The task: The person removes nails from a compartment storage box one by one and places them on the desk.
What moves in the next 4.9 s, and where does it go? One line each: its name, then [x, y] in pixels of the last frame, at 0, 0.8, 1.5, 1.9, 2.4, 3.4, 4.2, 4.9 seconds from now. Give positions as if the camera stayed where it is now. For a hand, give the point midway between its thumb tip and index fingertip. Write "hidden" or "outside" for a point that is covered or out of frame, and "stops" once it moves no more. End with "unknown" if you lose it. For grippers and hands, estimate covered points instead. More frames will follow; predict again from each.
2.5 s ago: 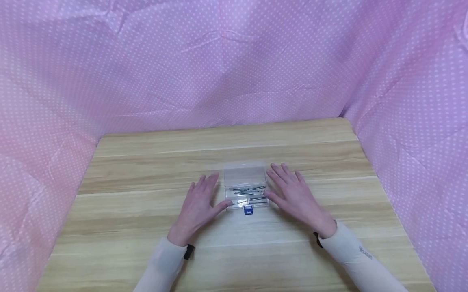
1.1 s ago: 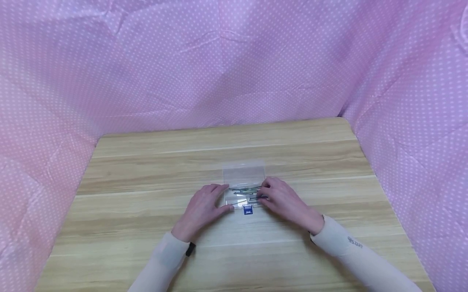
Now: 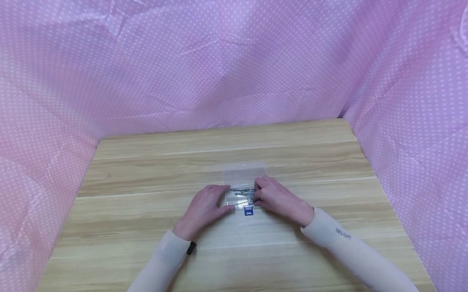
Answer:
metal nail: hidden hidden hidden hidden [254, 200] [262, 192] [276, 183] [277, 177]
left hand: [230, 199] [228, 198] [229, 198] [228, 198] [228, 198] [228, 197] [227, 198] [219, 197]
right hand: [253, 205] [253, 204] [254, 203] [255, 203] [255, 202] [262, 195] [276, 185] [277, 178]

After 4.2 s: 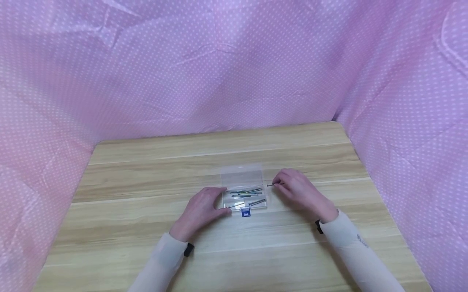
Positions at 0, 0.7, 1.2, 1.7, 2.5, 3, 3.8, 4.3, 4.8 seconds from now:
right hand: [274, 187] [275, 181] [270, 180] [271, 180] [260, 190] [250, 201] [242, 203] stops

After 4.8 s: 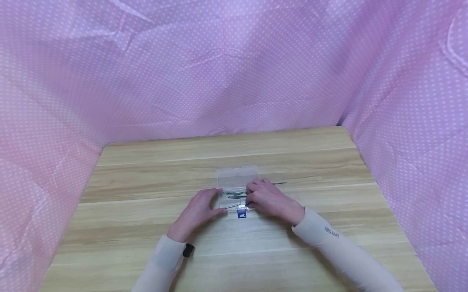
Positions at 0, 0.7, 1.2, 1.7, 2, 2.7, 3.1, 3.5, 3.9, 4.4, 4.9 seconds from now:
metal nail: hidden [250, 203] [252, 200] [253, 197] [255, 197] [261, 194] [265, 193] [269, 192] [273, 190] [275, 188] [277, 185]
right hand: [247, 207] [247, 208] [248, 204] [248, 201] [248, 201] [255, 199] [260, 197] [265, 195] [269, 193] [272, 191] [274, 189]

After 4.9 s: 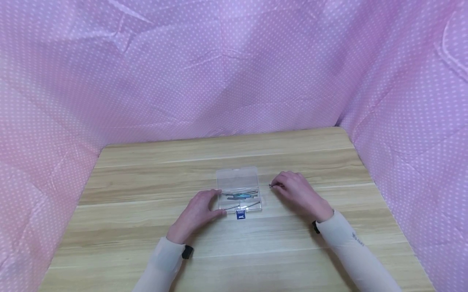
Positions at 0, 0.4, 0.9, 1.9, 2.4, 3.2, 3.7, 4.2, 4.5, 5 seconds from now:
right hand: [273, 189] [273, 189] [271, 189] [273, 189] [275, 192] [270, 202] [257, 205] [250, 208] stops

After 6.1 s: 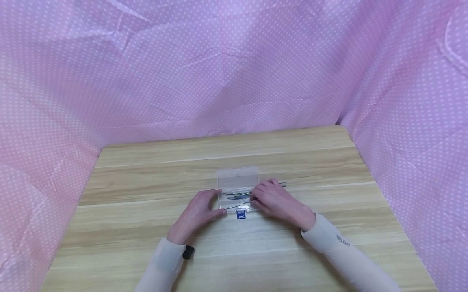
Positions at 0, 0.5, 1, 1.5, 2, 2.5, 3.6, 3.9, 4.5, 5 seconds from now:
metal nail: [253, 201] [255, 200] [260, 197] [266, 195] [271, 194] [275, 191] stops
right hand: [251, 204] [254, 203] [261, 201] [267, 197] [272, 195] [276, 193] stops

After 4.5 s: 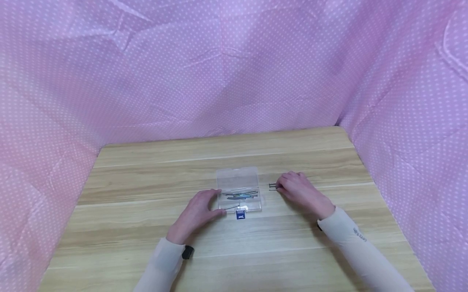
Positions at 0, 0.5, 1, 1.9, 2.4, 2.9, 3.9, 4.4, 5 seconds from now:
right hand: [278, 191] [278, 191] [273, 195] [243, 204] [225, 211] [223, 212] [221, 212] [221, 211] [223, 208]

